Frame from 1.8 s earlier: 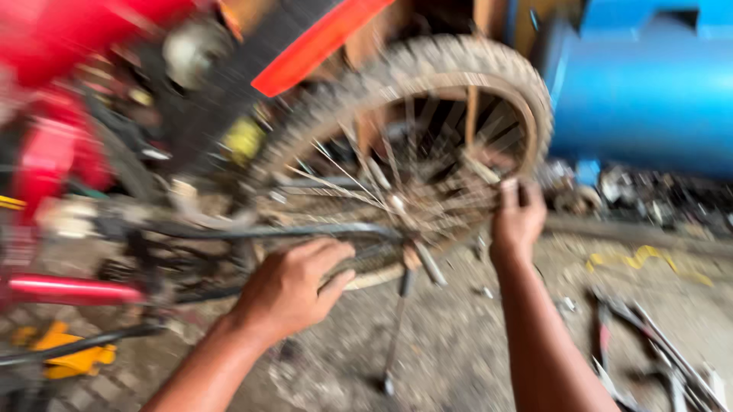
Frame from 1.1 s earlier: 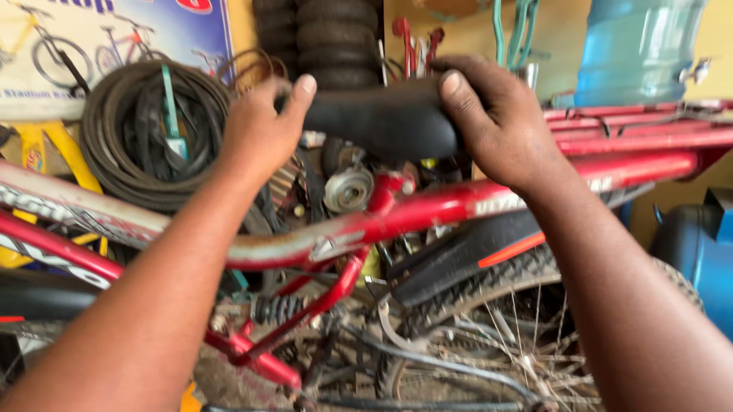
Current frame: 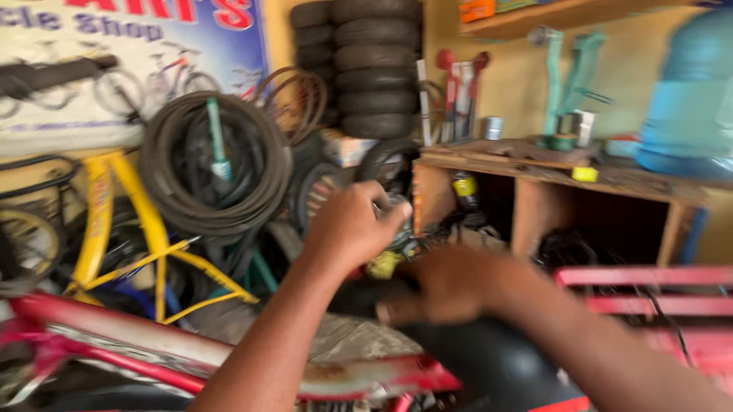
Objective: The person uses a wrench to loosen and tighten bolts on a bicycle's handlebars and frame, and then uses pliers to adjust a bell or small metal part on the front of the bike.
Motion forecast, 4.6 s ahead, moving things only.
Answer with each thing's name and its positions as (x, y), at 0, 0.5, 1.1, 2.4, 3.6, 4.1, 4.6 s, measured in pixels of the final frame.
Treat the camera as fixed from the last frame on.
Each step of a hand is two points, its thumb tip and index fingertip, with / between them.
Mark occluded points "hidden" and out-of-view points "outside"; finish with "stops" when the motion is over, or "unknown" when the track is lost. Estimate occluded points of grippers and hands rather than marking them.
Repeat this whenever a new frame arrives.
red and silver bicycle: (332, 378) (310, 402) outside (515, 396) (515, 396) (374, 384) outside
steel wrench: hidden hidden hidden outside outside outside (560, 238)
left hand: (407, 205)/(381, 206) (269, 223)/(244, 226) outside/(632, 355) unknown
right hand: (383, 316)/(403, 284) (404, 370)/(427, 339) (621, 403)/(619, 375) outside outside outside (551, 237)/(536, 238)

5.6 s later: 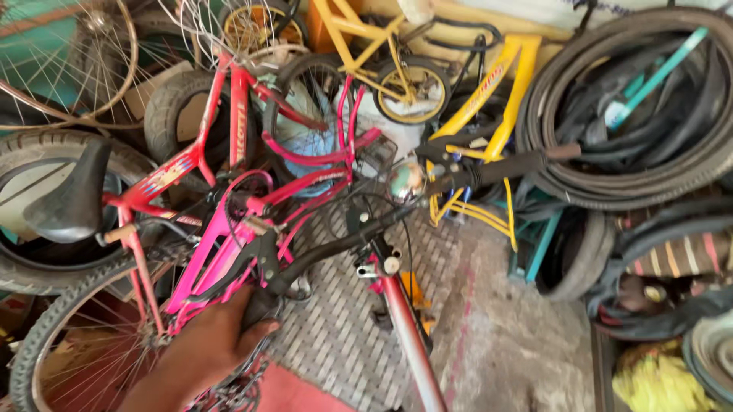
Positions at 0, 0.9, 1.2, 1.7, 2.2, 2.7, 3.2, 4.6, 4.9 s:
red and silver bicycle: (410, 338) (453, 356) (456, 373) outside outside (528, 411) outside outside outside
steel wrench: hidden hidden outside (488, 268) (518, 237) (600, 286) (609, 316) outside outside
left hand: (272, 318)/(252, 296) (360, 267)/(336, 252) (343, 273)/(344, 244) (356, 289)/(368, 277) (386, 265)/(381, 291) (494, 217)/(496, 217) (663, 235)/(688, 238) (673, 301)/outside (637, 290)/outside
right hand: (472, 394)/(471, 395) outside (519, 362)/(521, 355) (463, 240)/(477, 234) (487, 226)/(510, 240) (568, 278)/(575, 280) (585, 298)/(617, 310) (549, 400)/outside (529, 406)/outside

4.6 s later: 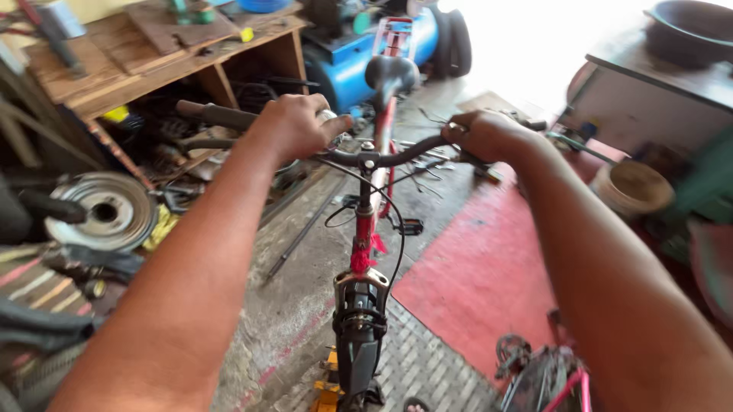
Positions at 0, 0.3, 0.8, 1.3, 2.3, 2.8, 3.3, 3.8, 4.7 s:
red and silver bicycle: (376, 189) (365, 188) (357, 185) (359, 187) (361, 182) (367, 189) (410, 200) (402, 209) (443, 189)
left hand: (353, 124)/(326, 109) (360, 144)/(324, 111) (361, 134)/(320, 125) (361, 133)/(338, 133) (359, 136)/(318, 124) (363, 139)/(323, 126) (349, 135)/(312, 127) (302, 140)/(267, 131) (398, 143)/(357, 159)
right hand: (445, 134)/(449, 136) (451, 142)/(460, 134) (428, 132)/(457, 140) (434, 134)/(468, 140) (425, 149)/(463, 128) (426, 154)/(461, 132) (418, 158)/(446, 154) (388, 154)/(408, 152) (364, 180)/(349, 185)

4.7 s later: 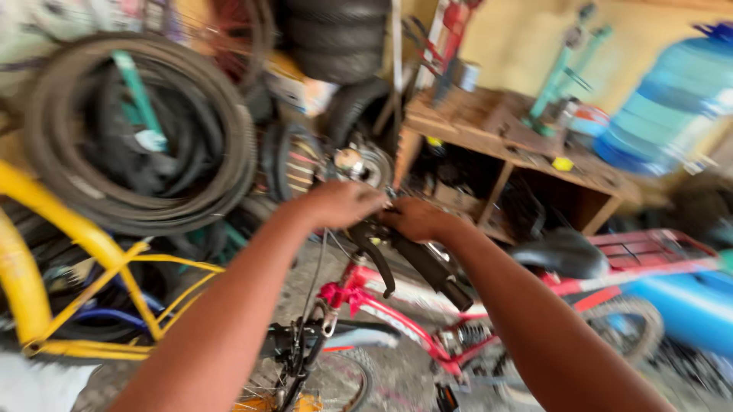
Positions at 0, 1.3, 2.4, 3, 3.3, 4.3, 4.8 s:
red and silver bicycle: (418, 295) (467, 363) (422, 312) (414, 307) (404, 310) (400, 306) (439, 308)
left hand: (386, 201)/(379, 195) outside/(357, 375) outside outside outside outside outside
right hand: (382, 219)/(383, 218) (373, 189)/(356, 181) (340, 203)/(306, 183) (342, 206)/(315, 189) (336, 207)/(312, 192) (333, 202)/(313, 185) (349, 198)/(322, 164)

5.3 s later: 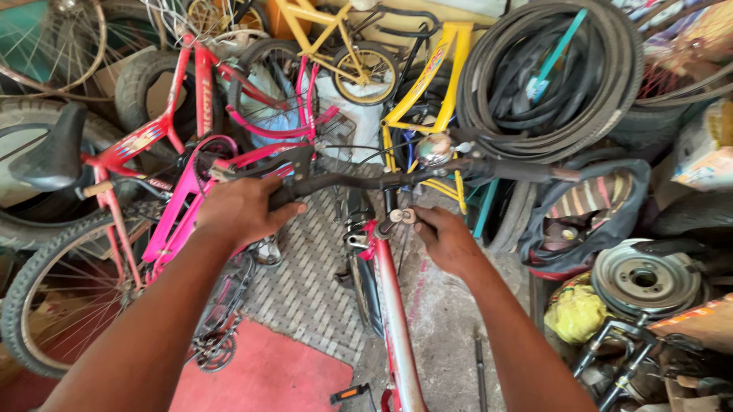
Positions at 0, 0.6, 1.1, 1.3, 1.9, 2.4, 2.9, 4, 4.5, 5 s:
red and silver bicycle: (394, 303) (394, 304) (392, 298) (392, 300) (395, 296) (396, 296) (394, 285) (392, 296) (394, 303) (395, 303)
steel wrench: (426, 227) (432, 240) (442, 241) (444, 233) (441, 223) (440, 229) (390, 225) (435, 231) (406, 251) (437, 211)
left hand: (303, 212)/(276, 196) (308, 207)/(277, 197) (311, 205)/(281, 196) (312, 205)/(286, 191) (312, 204)/(285, 193) (312, 202)/(281, 196) (315, 200)/(282, 195) (314, 195)/(296, 170) (313, 195)/(288, 181) (314, 192)/(288, 183)
right hand: (416, 225)/(412, 206) (427, 236)/(430, 250) (446, 249)/(439, 245) (449, 241)/(442, 233) (443, 227)/(445, 229) (445, 233)/(438, 245) (382, 229)/(370, 236) (434, 233)/(434, 244) (408, 253)/(396, 256) (432, 211)/(440, 213)

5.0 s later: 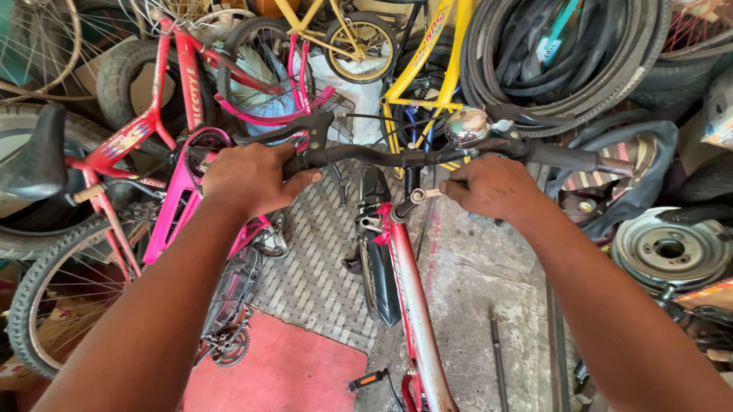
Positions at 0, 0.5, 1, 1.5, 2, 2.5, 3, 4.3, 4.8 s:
steel wrench: (451, 190) (451, 189) (462, 196) (454, 217) (464, 192) (452, 228) (444, 218) (463, 216) (453, 217)
left hand: (317, 179)/(288, 170) (318, 178)/(290, 164) (318, 175)/(288, 161) (318, 176)/(292, 156) (318, 180)/(290, 165) (320, 179)/(295, 163) (323, 180)/(291, 170) (304, 193)/(279, 175) (308, 194)/(282, 178)
right hand: (446, 190)/(454, 192) (448, 190)/(456, 190) (465, 204)/(477, 204) (463, 226)/(465, 237) (472, 201)/(472, 192) (446, 220)/(439, 205) (447, 222)/(438, 214) (467, 227)/(468, 219) (457, 226)/(458, 222)

